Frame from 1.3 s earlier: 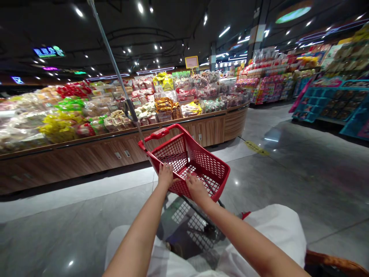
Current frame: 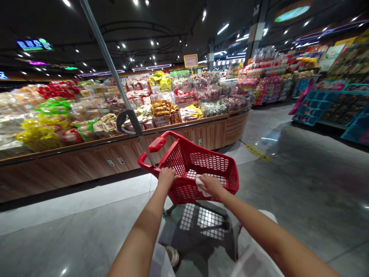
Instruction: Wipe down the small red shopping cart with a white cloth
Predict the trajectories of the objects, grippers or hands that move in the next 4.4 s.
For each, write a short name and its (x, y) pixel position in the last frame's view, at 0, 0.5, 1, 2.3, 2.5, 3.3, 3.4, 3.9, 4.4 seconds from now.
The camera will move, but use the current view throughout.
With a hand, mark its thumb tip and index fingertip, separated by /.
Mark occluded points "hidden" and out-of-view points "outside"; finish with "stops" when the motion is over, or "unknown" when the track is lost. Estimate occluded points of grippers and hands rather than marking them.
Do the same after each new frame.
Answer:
small red shopping cart: (193, 173) (194, 172) (193, 171) (194, 172) (193, 171) (193, 173) (195, 174) (194, 175) (200, 176)
white cloth: (201, 185) (202, 179) (218, 182) (200, 184) (223, 186) (173, 181) (164, 181) (200, 183) (186, 186)
left hand: (179, 175)/(173, 175) (187, 174)/(182, 174) (185, 174)/(180, 175) (183, 172)/(179, 176) (182, 174)/(178, 176) (150, 167)/(155, 168) (150, 169)/(155, 171) (155, 172)/(157, 175) (173, 181)/(174, 181)
right hand: (199, 186)/(198, 180) (201, 180)/(197, 173) (217, 181)/(214, 175) (200, 182)/(196, 176) (224, 185)/(218, 179) (171, 181)/(167, 172) (162, 182)/(160, 172) (199, 182)/(194, 176) (184, 187)/(180, 178)

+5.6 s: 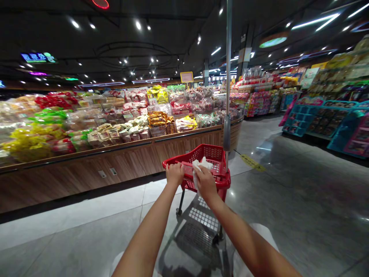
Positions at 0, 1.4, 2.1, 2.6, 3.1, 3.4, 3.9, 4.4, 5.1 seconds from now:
small red shopping cart: (202, 169) (190, 165) (186, 167) (185, 168) (186, 167) (185, 166) (186, 167) (187, 170) (188, 176)
white cloth: (200, 168) (210, 157) (207, 156) (196, 155) (179, 161) (194, 158) (197, 155) (203, 158) (212, 169)
left hand: (183, 165)/(181, 167) (181, 171)/(179, 176) (178, 172)/(176, 177) (176, 172)/(175, 177) (177, 171)/(175, 176) (175, 172)/(175, 177) (179, 171)/(179, 175) (175, 174)/(179, 173) (205, 186)/(208, 177)
right hand: (196, 173)/(191, 166) (211, 158)/(207, 156) (208, 158)/(205, 158) (195, 166)/(193, 162) (181, 173)/(175, 169) (196, 163)/(192, 161) (194, 168)/(189, 163) (202, 170)/(196, 166) (215, 174)/(210, 173)

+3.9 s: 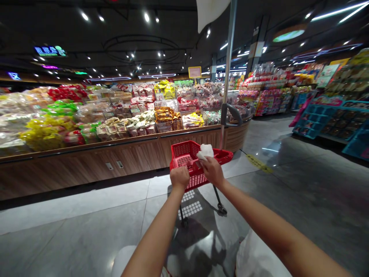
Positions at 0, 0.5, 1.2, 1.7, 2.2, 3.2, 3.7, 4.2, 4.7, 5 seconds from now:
small red shopping cart: (194, 164) (195, 167) (196, 173) (199, 175) (199, 180) (204, 179) (203, 179) (204, 178) (205, 181) (206, 182)
white cloth: (205, 152) (212, 156) (221, 167) (224, 167) (217, 171) (222, 173) (210, 179) (195, 184) (233, 175) (209, 184)
left hand: (186, 167)/(186, 171) (182, 171)/(187, 169) (214, 184)/(217, 176) (194, 182)/(192, 176) (180, 192)/(180, 186) (187, 192)/(184, 193) (184, 193)/(182, 193) (185, 194)/(183, 194) (184, 196)/(182, 196) (187, 198)/(183, 198)
right hand: (202, 165)/(197, 159) (210, 167)/(204, 163) (224, 173)/(218, 171) (224, 174)/(219, 170) (219, 181)/(214, 177) (222, 178)/(218, 173) (215, 185)/(209, 181) (197, 189)/(193, 184) (237, 182)/(231, 177) (212, 190)/(208, 186)

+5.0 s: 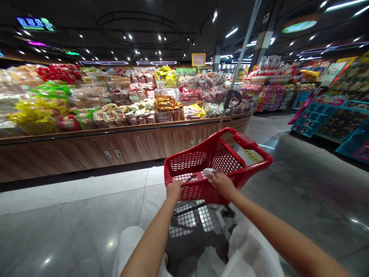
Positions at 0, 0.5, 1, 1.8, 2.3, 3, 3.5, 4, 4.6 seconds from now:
small red shopping cart: (206, 172) (206, 174) (205, 173) (198, 165) (189, 171) (182, 176) (178, 166) (169, 164) (154, 178)
white cloth: (209, 174) (215, 175) (217, 172) (193, 168) (177, 175) (205, 171) (192, 165) (168, 169) (155, 188)
left hand: (186, 187)/(182, 187) (184, 189)/(181, 189) (184, 186)/(181, 186) (175, 176)/(173, 176) (167, 184)/(165, 184) (162, 190)/(159, 190) (164, 181)/(161, 180) (159, 181)/(158, 179) (142, 206)/(149, 197)
right hand: (212, 180)/(207, 176) (218, 181)/(213, 175) (219, 175)/(215, 171) (194, 171)/(191, 167) (178, 180)/(176, 174) (205, 173)/(205, 167) (193, 169)/(192, 167) (170, 172)/(169, 169) (159, 194)/(154, 188)

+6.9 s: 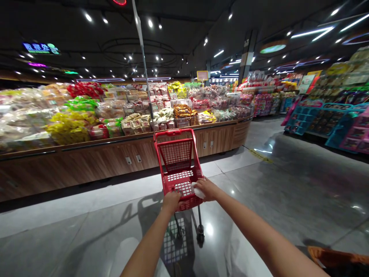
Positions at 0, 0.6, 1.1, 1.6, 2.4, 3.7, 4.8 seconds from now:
small red shopping cart: (180, 171) (168, 166) (160, 171) (159, 175) (159, 181) (158, 184) (158, 185)
white cloth: (198, 190) (184, 185) (167, 192) (171, 196) (162, 210) (162, 215) (169, 213)
left hand: (184, 203)/(180, 199) (171, 198)/(169, 195) (156, 202)/(155, 198) (156, 207)/(156, 202) (159, 216)/(158, 212) (158, 221)/(159, 216) (171, 214)/(168, 205)
right hand: (203, 200)/(193, 187) (187, 190)/(182, 185) (169, 194)/(165, 191) (172, 205)/(169, 190) (163, 215)/(162, 206) (162, 221)/(158, 212) (171, 222)/(170, 208)

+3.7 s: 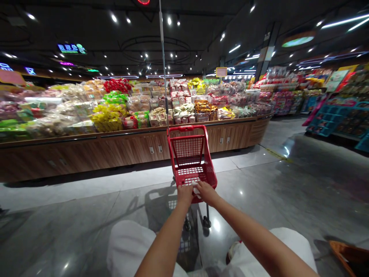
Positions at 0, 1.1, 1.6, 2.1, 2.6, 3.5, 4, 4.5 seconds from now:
white cloth: (197, 189) (204, 188) (189, 190) (191, 189) (202, 187) (194, 191) (193, 175) (198, 178)
left hand: (194, 194)/(193, 191) (206, 188)/(202, 181) (189, 193)/(191, 187) (190, 191)/(192, 189) (205, 191)/(204, 188) (194, 194)/(200, 191) (192, 179)/(197, 177) (204, 186)/(205, 181)
right hand: (197, 194)/(193, 186) (206, 195)/(203, 185) (208, 195)/(205, 186) (208, 191)/(204, 185) (208, 192)/(203, 186) (204, 202)/(199, 192) (216, 195)/(216, 195) (200, 192)/(201, 189)

